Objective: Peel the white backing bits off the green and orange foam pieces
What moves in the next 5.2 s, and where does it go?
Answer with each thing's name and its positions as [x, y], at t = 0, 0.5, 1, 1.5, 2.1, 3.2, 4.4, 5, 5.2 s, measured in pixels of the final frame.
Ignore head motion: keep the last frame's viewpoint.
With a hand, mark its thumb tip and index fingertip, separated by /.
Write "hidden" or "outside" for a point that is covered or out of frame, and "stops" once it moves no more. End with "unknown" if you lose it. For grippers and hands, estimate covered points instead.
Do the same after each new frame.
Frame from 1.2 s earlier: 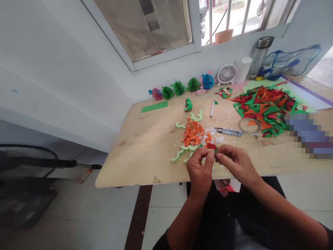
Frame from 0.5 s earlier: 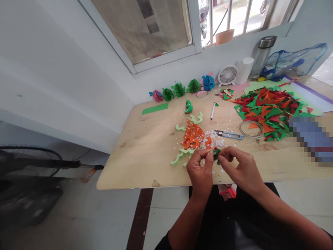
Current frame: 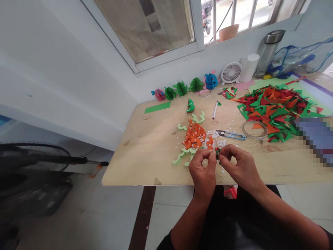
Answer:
dark green wavy foam piece: [218, 153] [224, 167] [222, 169] [222, 168] [221, 161] [216, 154] [214, 156] [214, 148] [216, 148]
left hand: [214, 153]/[216, 156] [212, 150]/[211, 153] [213, 152]/[214, 156] [216, 156]/[217, 154] [220, 162]/[218, 160] [217, 161]/[217, 159] [216, 159]/[215, 158] stops
right hand: [221, 155]/[222, 160] [242, 154]/[240, 159] [222, 169]/[222, 173] [222, 169]/[224, 174] [222, 163]/[222, 165] [221, 163]/[222, 169] [222, 163]/[222, 168] [220, 157]/[220, 160] [221, 158]/[221, 162]

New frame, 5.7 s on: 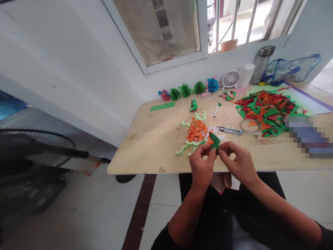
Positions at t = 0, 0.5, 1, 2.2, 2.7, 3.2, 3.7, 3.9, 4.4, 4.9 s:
dark green wavy foam piece: [214, 142] [217, 142] [212, 143] [215, 142] [212, 150] [221, 152] [219, 156] [228, 157] [220, 156] [228, 156]
left hand: [215, 149]/[214, 148] [216, 150]/[216, 149] [214, 144]/[211, 144] [218, 144]/[214, 145] [213, 153]/[209, 153] [223, 155]/[219, 155] [222, 157]/[218, 158] [229, 159]/[227, 160] [223, 158]/[221, 160] [230, 159]/[227, 159]
right hand: [220, 150]/[220, 154] [221, 150]/[221, 154] [226, 147]/[225, 147] [243, 149]/[239, 153] [228, 152]/[225, 148] [236, 150]/[234, 153] [233, 152]/[229, 144] [231, 160]/[227, 160] [224, 159]/[222, 160] [231, 155]/[228, 158]

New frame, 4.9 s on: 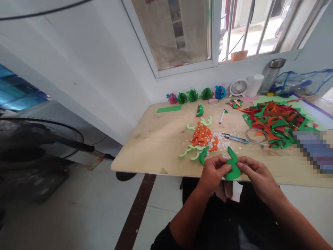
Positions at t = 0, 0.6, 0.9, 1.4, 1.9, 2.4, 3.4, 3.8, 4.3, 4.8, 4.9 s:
dark green wavy foam piece: [233, 164] [235, 173] [232, 171] [232, 170] [232, 163] [233, 158] stops
light green wavy foam piece: hidden hidden hidden hidden hidden hidden [196, 126] [198, 127] [193, 125] [192, 130] [194, 137]
left hand: [234, 167]/[231, 167] [235, 175]/[232, 173] [231, 171]/[229, 169] [231, 169]/[228, 170] [221, 159]/[219, 159] [195, 137]/[194, 133] [186, 134]/[188, 134] [196, 128]/[197, 127] [196, 127]/[187, 128] [195, 130]/[183, 131] [197, 136]/[186, 136]
right hand: [236, 163]/[232, 166] [236, 170]/[232, 174] [234, 170]/[228, 170] [234, 168]/[226, 168] [233, 162]/[230, 163] [234, 155]/[229, 158] [233, 156]/[234, 165] [234, 155]/[233, 164] [234, 156]/[232, 163] [236, 156]/[232, 160] [235, 156]/[232, 159]

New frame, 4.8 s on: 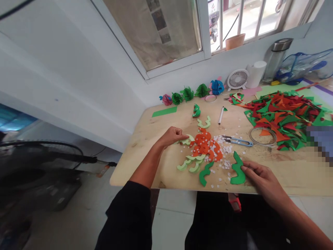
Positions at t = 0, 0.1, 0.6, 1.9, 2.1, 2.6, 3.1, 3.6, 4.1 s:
dark green wavy foam piece: [238, 169] [238, 169] [238, 170] [236, 176] [235, 171] [231, 177] [232, 172] [233, 168] [235, 171]
light green wavy foam piece: [189, 138] [191, 146] [204, 154] [221, 158] [221, 185] [232, 179] [232, 174] [231, 172] [231, 175]
left hand: [191, 138]/[178, 140] [194, 146]/[183, 145] [207, 157]/[209, 153] [216, 160]/[214, 160] [220, 177]/[216, 178] [231, 178]/[229, 182] [229, 174]/[228, 175] [226, 172]/[226, 173] [228, 174]/[227, 177]
right hand: [240, 167]/[237, 171] [240, 168]/[236, 169] [240, 167]/[234, 167] [239, 173]/[231, 174] [237, 169]/[234, 174] [232, 174]/[226, 176] [234, 171]/[227, 172] [234, 168]/[228, 172] [234, 172]/[229, 175]

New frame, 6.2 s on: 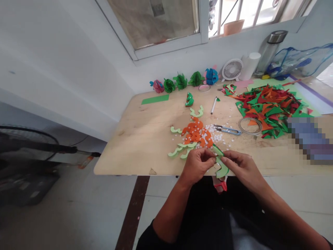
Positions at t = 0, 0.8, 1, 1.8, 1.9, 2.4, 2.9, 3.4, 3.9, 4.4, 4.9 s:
dark green wavy foam piece: [221, 158] [221, 169] [219, 169] [218, 168] [218, 167] [219, 159] [218, 156] [222, 148] [223, 146] [220, 144] [219, 146]
light green wavy foam piece: [221, 163] [223, 169] [222, 170] [220, 169] [220, 168] [220, 160] [219, 156] [223, 149] [224, 147] [221, 145] [220, 147]
left hand: [220, 160]/[217, 161] [220, 160]/[219, 150] [220, 158]/[218, 152] [215, 151]/[213, 154] [215, 149]/[213, 153] [217, 157]/[216, 157] [217, 155]/[216, 156] [220, 163]/[216, 155] [221, 164]/[221, 157] [216, 161]/[217, 154] [214, 160]/[215, 157]
right hand: [221, 157]/[217, 163] [220, 161]/[216, 167] [220, 162]/[214, 166] [220, 163]/[214, 167] [220, 162]/[215, 167] [221, 156]/[220, 162] [220, 155]/[218, 159] [223, 150]/[223, 155] [224, 146]/[224, 148] [221, 144]/[220, 146] [220, 149]/[217, 151]

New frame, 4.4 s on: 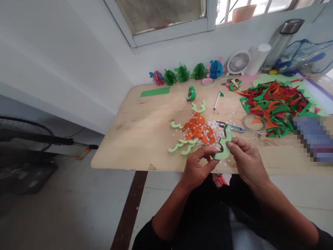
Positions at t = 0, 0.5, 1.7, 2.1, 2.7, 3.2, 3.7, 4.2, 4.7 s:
dark green wavy foam piece: [224, 142] [224, 145] [225, 162] [216, 150] [218, 137] [219, 144] [223, 155] [216, 156] [220, 160]
light green wavy foam piece: [225, 144] [225, 146] [224, 164] [217, 152] [219, 138] [220, 145] [224, 156] [218, 157] [220, 161]
left hand: [219, 160]/[221, 152] [219, 159]/[219, 156] [221, 167]/[220, 161] [212, 153]/[212, 152] [215, 148]/[215, 147] [216, 153]/[216, 151] [217, 169]/[219, 165] [214, 166]/[214, 163] [217, 164]/[216, 162]
right hand: [226, 143]/[224, 145] [225, 147]/[222, 150] [227, 166]/[223, 169] [224, 157]/[221, 154] [218, 148]/[221, 151] [223, 157]/[224, 156] [223, 170]/[223, 170] [221, 169]/[220, 172] [227, 169]/[224, 171]

